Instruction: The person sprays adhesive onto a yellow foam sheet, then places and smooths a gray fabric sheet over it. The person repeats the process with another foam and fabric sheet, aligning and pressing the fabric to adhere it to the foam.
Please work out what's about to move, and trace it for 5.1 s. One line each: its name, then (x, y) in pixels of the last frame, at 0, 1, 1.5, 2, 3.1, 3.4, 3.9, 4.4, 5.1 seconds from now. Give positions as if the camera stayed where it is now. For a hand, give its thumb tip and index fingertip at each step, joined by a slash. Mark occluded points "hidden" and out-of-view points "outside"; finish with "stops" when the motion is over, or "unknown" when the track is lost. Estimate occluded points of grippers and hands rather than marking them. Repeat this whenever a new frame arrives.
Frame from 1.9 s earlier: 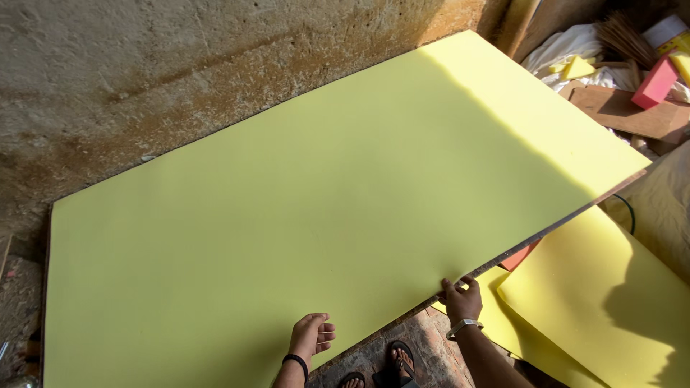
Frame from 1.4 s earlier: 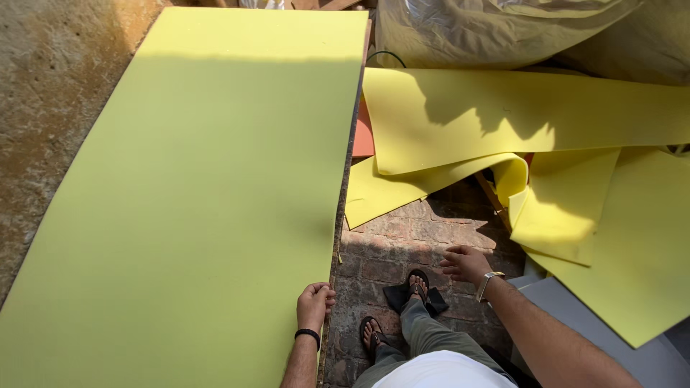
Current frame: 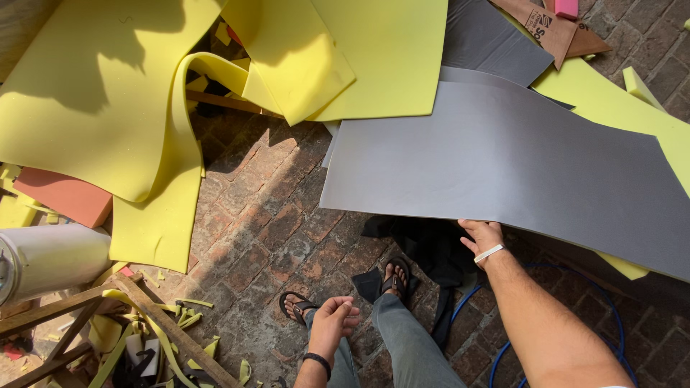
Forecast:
gray fabric sheet with pale blue backing: (329, 151) (423, 219) (363, 183) (333, 286) outside outside outside outside outside
gray fabric-covered foam panel: (512, 167) (481, 156) (470, 127) (420, 206) hidden hidden hidden hidden hidden
gray fabric-covered foam panel: (474, 75) (584, 211) (501, 164) (416, 246) hidden hidden hidden hidden hidden
left hand: (346, 302)/(352, 301) (344, 298)/(350, 298) (338, 296)/(344, 296) (291, 283)/(296, 282) outside outside outside outside outside
right hand: (461, 221)/(479, 210) (452, 203)/(460, 197) (400, 187)/(399, 186) (316, 332)/(324, 333) (44, 379)/(84, 352) (15, 283)/(72, 268) outside outside outside

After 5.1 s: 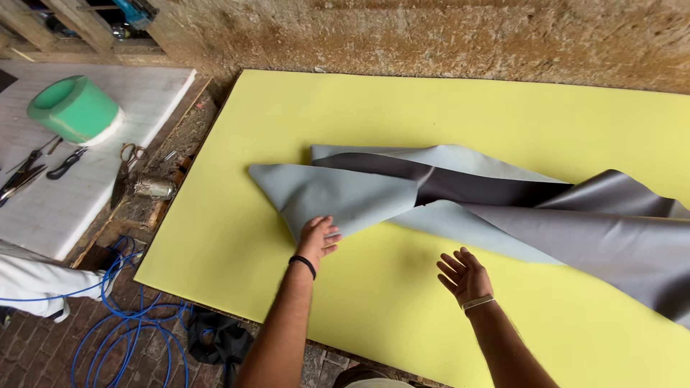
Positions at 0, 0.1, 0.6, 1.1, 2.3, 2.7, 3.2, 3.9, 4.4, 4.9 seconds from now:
gray fabric sheet with pale blue backing: (474, 199) (472, 200) (437, 184) (375, 183) (361, 238) (353, 244) (355, 240) (363, 242) (367, 239) (360, 237)
left hand: (328, 216)/(325, 214) (354, 229)/(341, 213) (289, 182)/(288, 178) (202, 218)/(207, 209) (216, 236)/(219, 230) (198, 256)/(202, 254) (195, 257)/(188, 261) (190, 258)/(183, 261) (196, 261)/(184, 247) (233, 264)/(227, 240)
right hand: (467, 251)/(457, 253) (435, 233)/(431, 236) (469, 209)/(471, 205) (577, 284)/(571, 269) (391, 305)/(400, 305) (387, 329)/(390, 335) (380, 319)/(386, 324) (379, 324)/(384, 323) (371, 334)/(376, 336) (367, 332)/(374, 339)

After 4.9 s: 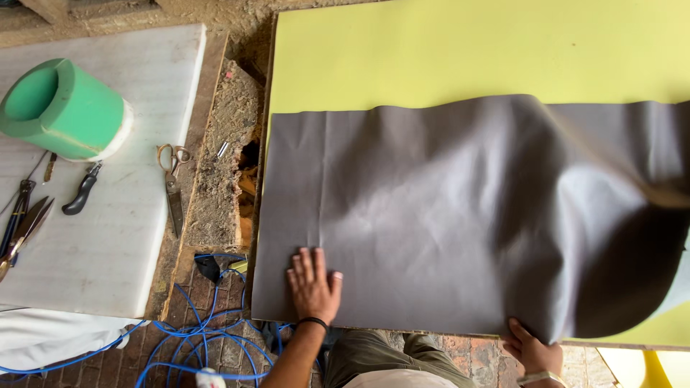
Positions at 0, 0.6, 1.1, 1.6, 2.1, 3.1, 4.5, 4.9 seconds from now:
gray fabric sheet with pale blue backing: (485, 216) (425, 205) (401, 186) (444, 204) (522, 220) (586, 177) outside (661, 278)
left hand: (340, 275)/(323, 249) (325, 174)/(311, 149) (335, 158)/(328, 131) (312, 144)/(293, 123) (458, 250)/(455, 216) (522, 209)/(493, 181) outside outside
right hand: (510, 320)/(516, 325) (388, 211)/(410, 185) (366, 155)/(388, 129) (395, 192)/(414, 166) (457, 307)/(466, 286) outside outside outside

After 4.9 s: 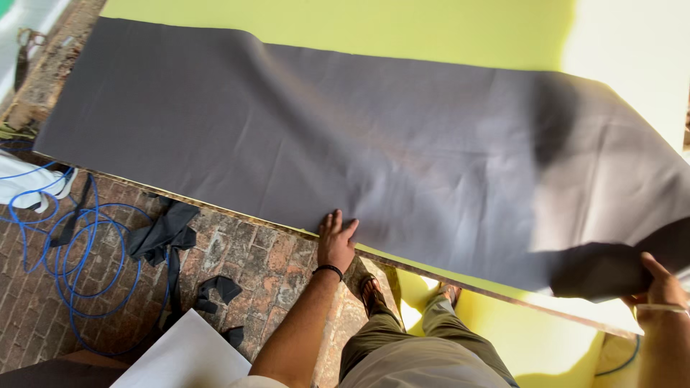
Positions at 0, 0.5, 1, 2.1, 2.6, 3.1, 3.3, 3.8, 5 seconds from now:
gray fabric sheet with pale blue backing: (361, 156) (381, 145) (386, 139) (388, 127) (390, 116) (448, 148) (457, 145) (446, 144) (487, 111)
left hand: (352, 239)/(357, 218) (354, 240)/(366, 224) (351, 233)/(365, 219) (523, 238)/(516, 209) (526, 238)/(518, 207) (546, 240)/(540, 202) (548, 240)/(543, 202) (535, 235)/(536, 199) (534, 65)/(534, 33)
right hand: (629, 255)/(620, 262) (640, 261)/(658, 264) (623, 252)/(646, 262) (529, 214)/(528, 190) (556, 187)/(557, 184) outside (680, 295)/(679, 295) (678, 304)/(689, 318) (652, 59)/outside

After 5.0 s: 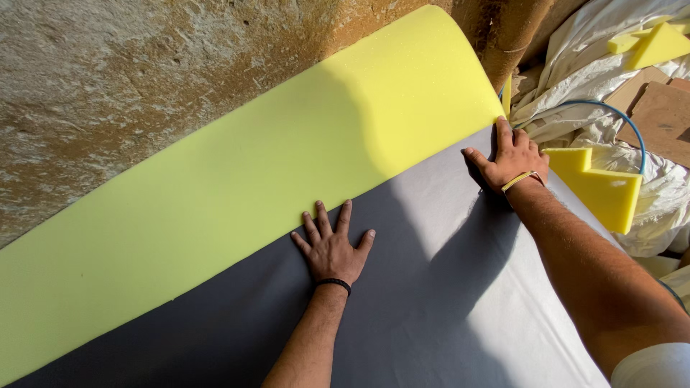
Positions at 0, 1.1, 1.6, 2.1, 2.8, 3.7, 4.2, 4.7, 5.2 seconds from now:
gray fabric sheet with pale blue backing: (367, 313) outside outside outside outside outside outside outside outside
left hand: (369, 232)/(344, 201) outside (130, 355)/(99, 331) outside outside outside outside outside outside
right hand: (465, 152)/(503, 119) outside/(323, 387) (139, 355)/(144, 299) (170, 325)/(175, 273) outside outside outside outside outside

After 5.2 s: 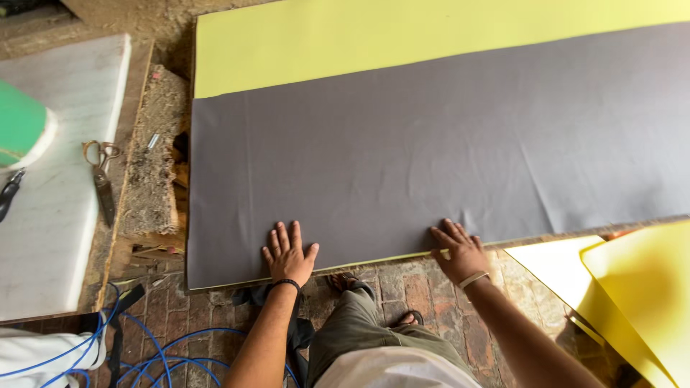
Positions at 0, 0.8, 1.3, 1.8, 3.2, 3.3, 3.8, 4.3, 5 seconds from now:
gray fabric sheet with pale blue backing: (447, 151) (425, 147) (377, 168) (366, 194) (439, 153) (440, 155) (432, 152) (391, 180) (391, 180)
large yellow foam sheet: (431, 32) (431, 32) (431, 32) (318, 54) (366, 46) (363, 43) (361, 41) (345, 45) (345, 45)
long metal blade with handle: hidden hidden hidden hidden (272, 205) (266, 202) (256, 205) (111, 247) (314, 100)
left hand: (315, 243)/(292, 220) (324, 273)/(315, 255) (274, 259)/(269, 254) (233, 262)/(230, 268) (282, 240)/(267, 226) (276, 244)/(266, 227) (265, 239)/(260, 233) (161, 272)/(155, 266) (276, 141)/(263, 126)
right hand: (431, 251)/(432, 227) (426, 261)/(425, 251) (378, 245)/(381, 229) (304, 268)/(324, 241) (298, 194)/(306, 188) (286, 197)/(296, 188) (265, 180)/(271, 170) (232, 260)/(230, 250) (332, 143)/(330, 140)

